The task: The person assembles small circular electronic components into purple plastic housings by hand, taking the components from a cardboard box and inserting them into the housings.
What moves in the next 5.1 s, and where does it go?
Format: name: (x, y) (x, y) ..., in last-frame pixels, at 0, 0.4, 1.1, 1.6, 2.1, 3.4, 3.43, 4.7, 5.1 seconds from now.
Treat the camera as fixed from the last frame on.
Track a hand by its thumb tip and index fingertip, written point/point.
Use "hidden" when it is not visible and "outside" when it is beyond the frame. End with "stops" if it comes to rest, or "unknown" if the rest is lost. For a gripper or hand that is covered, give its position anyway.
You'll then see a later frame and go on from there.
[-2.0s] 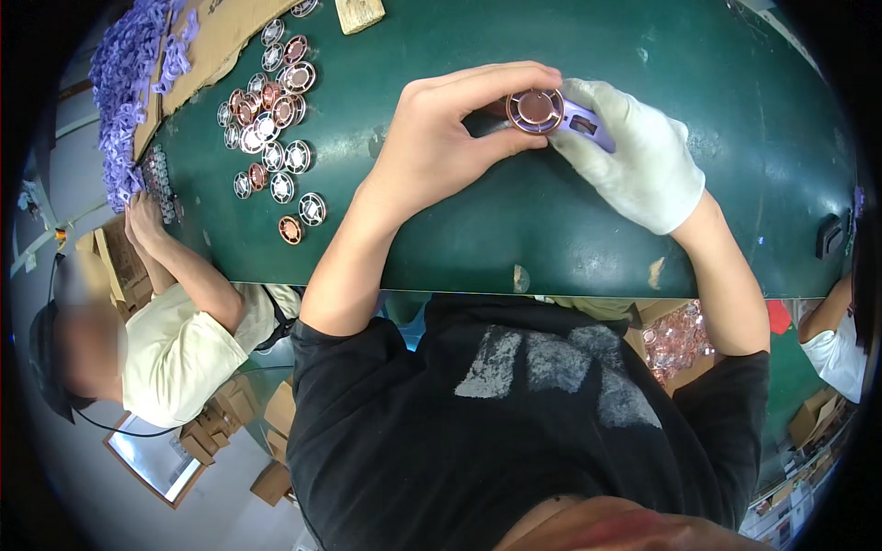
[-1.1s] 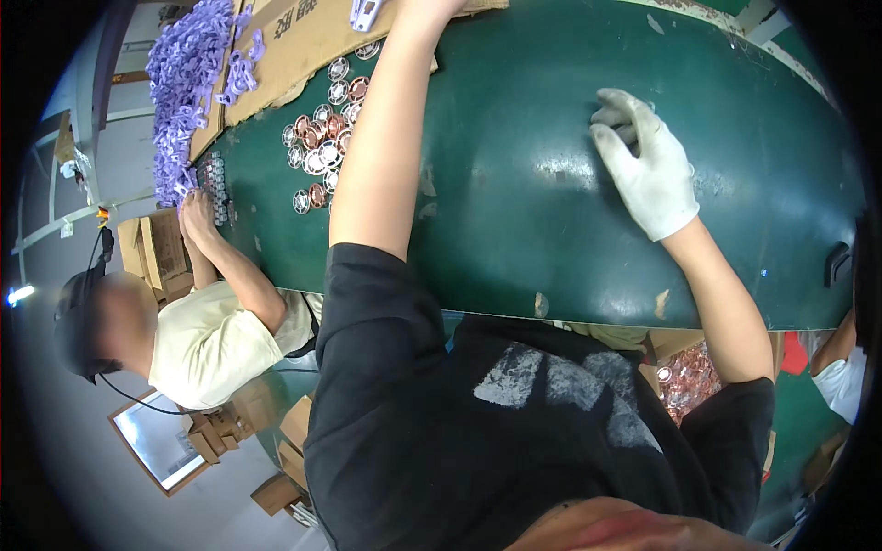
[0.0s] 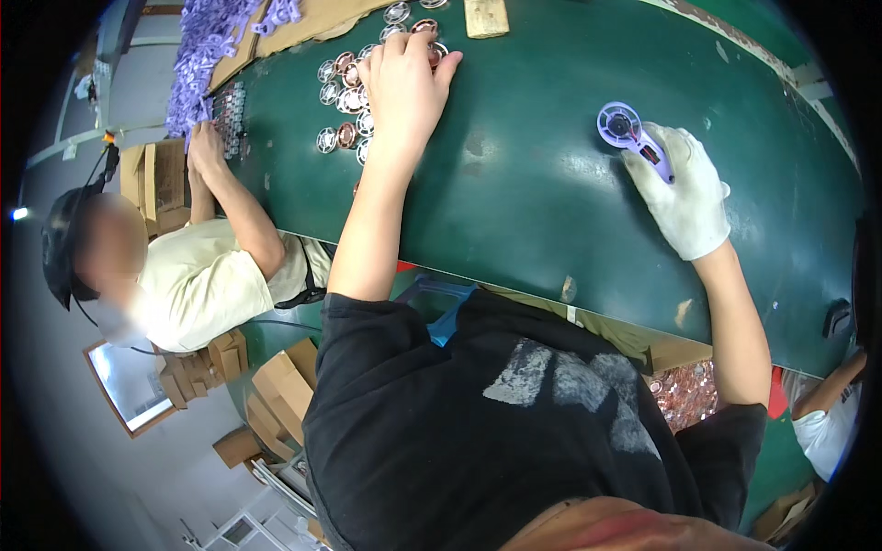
purple plastic housing: (635, 139) (668, 121) (646, 161) (660, 176) (655, 127) hidden hidden hidden hidden
round copper grille component: (436, 56) (604, 125) (630, 141) hidden hidden hidden hidden hidden hidden
purple plastic housing: hidden hidden hidden hidden hidden (658, 142) (656, 142) (647, 176) (647, 175)
round copper grille component: hidden (425, 56) (425, 56) (425, 56) (425, 56) (476, 77) (488, 85) (641, 160) (633, 160)
left hand: (461, 58)/(438, 35) (592, 145)/(624, 108) (611, 166)/(639, 123) (619, 177)/(654, 137) (654, 112)/(649, 95) (481, 93)/(471, 69) (494, 98)/(485, 74) (620, 185)/(641, 128) (613, 177)/(642, 133)
right hand: (633, 158)/(645, 127) (663, 133)/(674, 118) (642, 167)/(641, 143) (625, 173)/(621, 158) (634, 149)/(656, 118) (642, 145)/(654, 122) (643, 146)/(654, 124) (638, 176)/(636, 157) (631, 181)/(629, 165)

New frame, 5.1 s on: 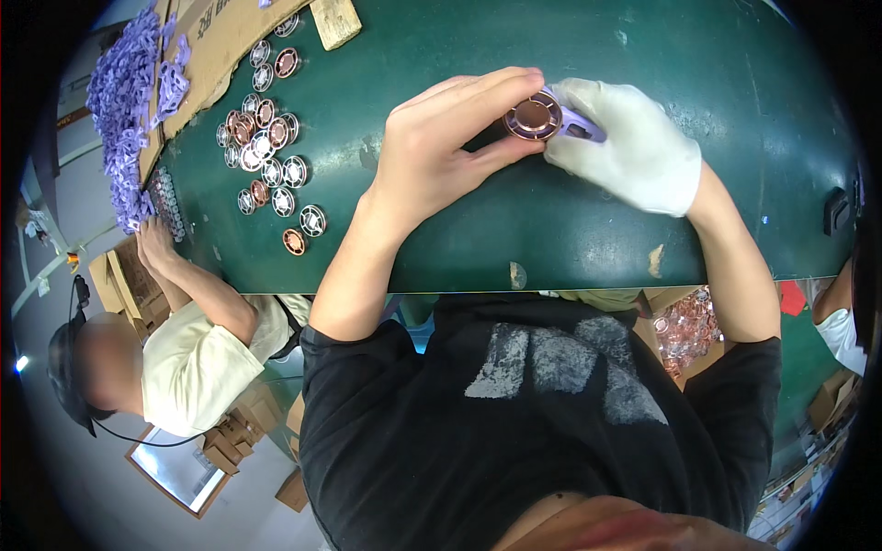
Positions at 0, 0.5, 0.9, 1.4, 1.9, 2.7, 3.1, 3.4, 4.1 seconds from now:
purple plastic housing: (566, 121) (551, 83) hidden hidden hidden hidden hidden hidden hidden
purple plastic housing: hidden hidden hidden (510, 81) (543, 82) (561, 101) (564, 110) (553, 109) hidden
round copper grille component: (285, 62) (285, 62) (285, 62) (285, 62) (323, 61) (516, 102) (525, 100) (536, 117) hidden
left hand: (528, 136)/(540, 76) (539, 65)/(549, 54) outside (512, 46)/(436, 45) (346, 48)/(313, 53) (527, 126)/(515, 65) (541, 127)/(534, 66) (556, 132)/(554, 75) outside
right hand: (550, 134)/(546, 115) (521, 108)/(536, 89) (557, 83)/(549, 61) (531, 114)/(534, 38) (535, 103)/(543, 70) (558, 119)/(551, 96) (550, 131)/(545, 114) (525, 130)/(532, 110) (575, 54)/(570, 28)

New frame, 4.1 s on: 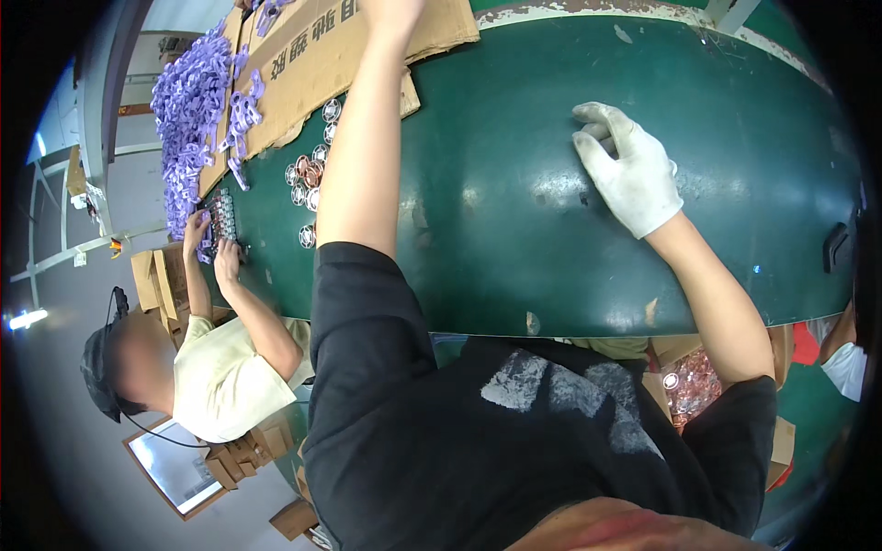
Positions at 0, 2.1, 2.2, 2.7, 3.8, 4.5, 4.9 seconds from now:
round copper grille component: hidden (514, 197) (517, 202) (515, 210) (535, 204) hidden hidden
left hand: outside (534, 213)/(526, 160) (529, 218)/(535, 169) (529, 226)/(539, 181) (559, 210)/(550, 176) outside (477, 109)/(466, 111)
right hand: (578, 139)/(576, 113) (555, 197)/(551, 167) (553, 202)/(548, 174) (550, 211)/(546, 181) (547, 203)/(558, 191) (568, 150)/(571, 104) (561, 173)/(544, 126)

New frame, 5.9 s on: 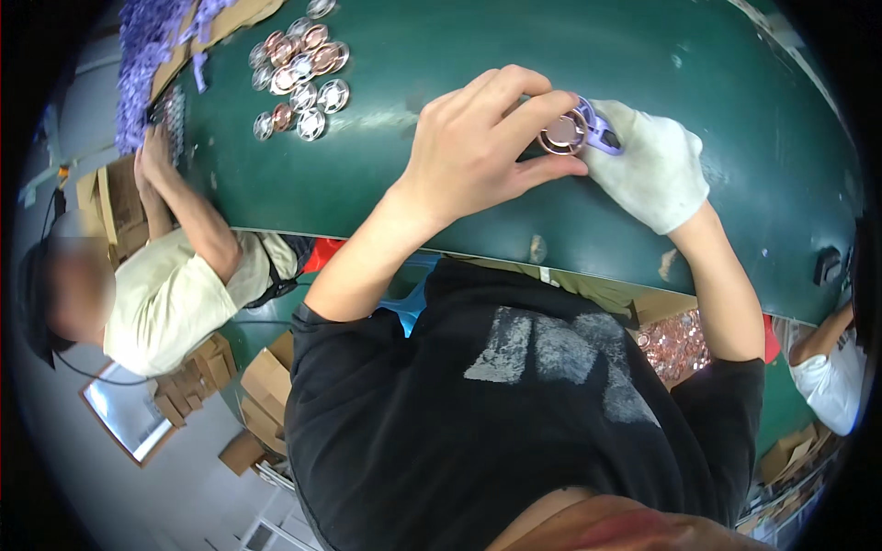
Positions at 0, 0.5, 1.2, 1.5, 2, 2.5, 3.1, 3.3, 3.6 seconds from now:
round copper grille component: (562, 131) (577, 118) (587, 145) (588, 112) hidden hidden hidden hidden hidden
bunch of purple plastic housings: (209, 17) (209, 17) (209, 17) (209, 17) (209, 17) (209, 17) outside outside outside
left hand: (564, 161)/(564, 97) (570, 156)/(589, 98) (595, 157)/(605, 114) (610, 131)/(625, 110) unknown
right hand: (585, 130)/(589, 109) (592, 135)/(596, 123) (565, 153)/(584, 145) (573, 131)/(591, 111) (582, 104)/(587, 69) (608, 113)/(603, 92) (620, 136)/(614, 125) (619, 125)/(610, 113) (614, 114)/(609, 102)

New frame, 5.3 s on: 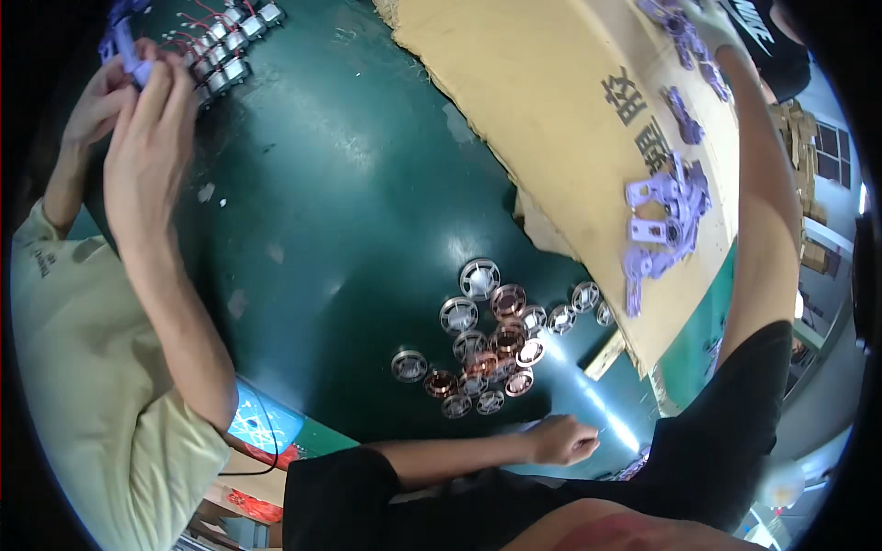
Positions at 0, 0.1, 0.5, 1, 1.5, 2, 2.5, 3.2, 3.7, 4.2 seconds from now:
bunch of purple plastic housings: (668, 220) (668, 220) (668, 220) (668, 220) (668, 220) (637, 254) (645, 297) (645, 297) hidden hidden
bunch of purple plastic housings: (686, 37) (677, 52) (639, 71) (665, 130) (655, 117) (622, 130) (641, 139) hidden hidden hidden
purple plastic housing: hidden hidden hidden hidden hidden hidden (617, 313) (616, 290) (620, 307) (594, 351)
round copper grille component: (491, 402) (491, 402) (491, 402) (491, 402) (491, 402) (491, 402) (491, 402) (491, 402) (500, 390) (602, 434)
left hand: (594, 454)/(577, 454) (587, 460)/(575, 461) (593, 442)/(577, 446) (586, 450)/(571, 452) (574, 451)/(559, 450) (568, 439)/(558, 434) (568, 441)/(554, 439) (574, 426)/(564, 419) (492, 374)/(504, 362) (583, 417)/(603, 407)
right hand: (720, 33)/(717, 14) (699, 33)/(694, 16) (662, 60)/(656, 38) (705, 54)/(705, 46) (679, 58)/(674, 51) (655, 178)/(655, 149) (683, 89)/(687, 74) (615, 321)/(638, 303) (622, 343)/(633, 328) (595, 381)/(623, 360)

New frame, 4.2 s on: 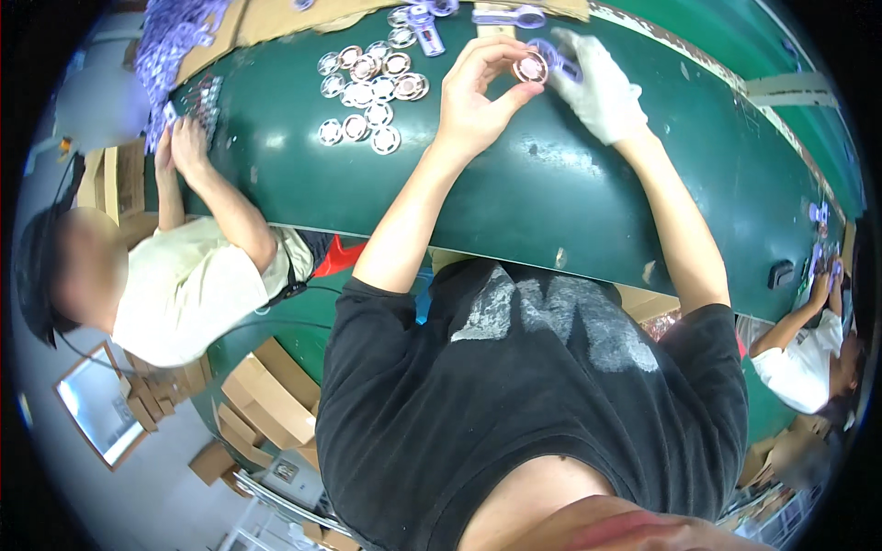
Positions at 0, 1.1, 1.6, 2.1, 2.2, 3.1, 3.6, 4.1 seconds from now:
purple plastic housing: (554, 59) (583, 127) (594, 146) (577, 136) (576, 134) hidden hidden hidden
round copper grille component: (531, 69) (571, 105) (578, 133) (574, 125) (573, 124) hidden hidden hidden
purple plastic housing: hidden hidden hidden hidden hidden outside (588, 115) (585, 137)
round copper grille component: (409, 87) (409, 87) (409, 87) (409, 87) (409, 87) (409, 87) (464, 94) (530, 109)
left hand: (542, 92)/(528, 58) (573, 127)/(577, 100) (574, 145)/(590, 121) (582, 134)/(590, 115) (581, 132)/(590, 115) (528, 25)/(527, 6) (463, 90)/(436, 63) (537, 126)/(531, 89)
right hand: (549, 66)/(558, 30) (575, 123)/(585, 83) (578, 142)/(582, 129) (564, 138)/(566, 125) (563, 138)/(567, 123) (580, 113)/(581, 93) (572, 120)/(584, 99) (581, 148)/(584, 127)

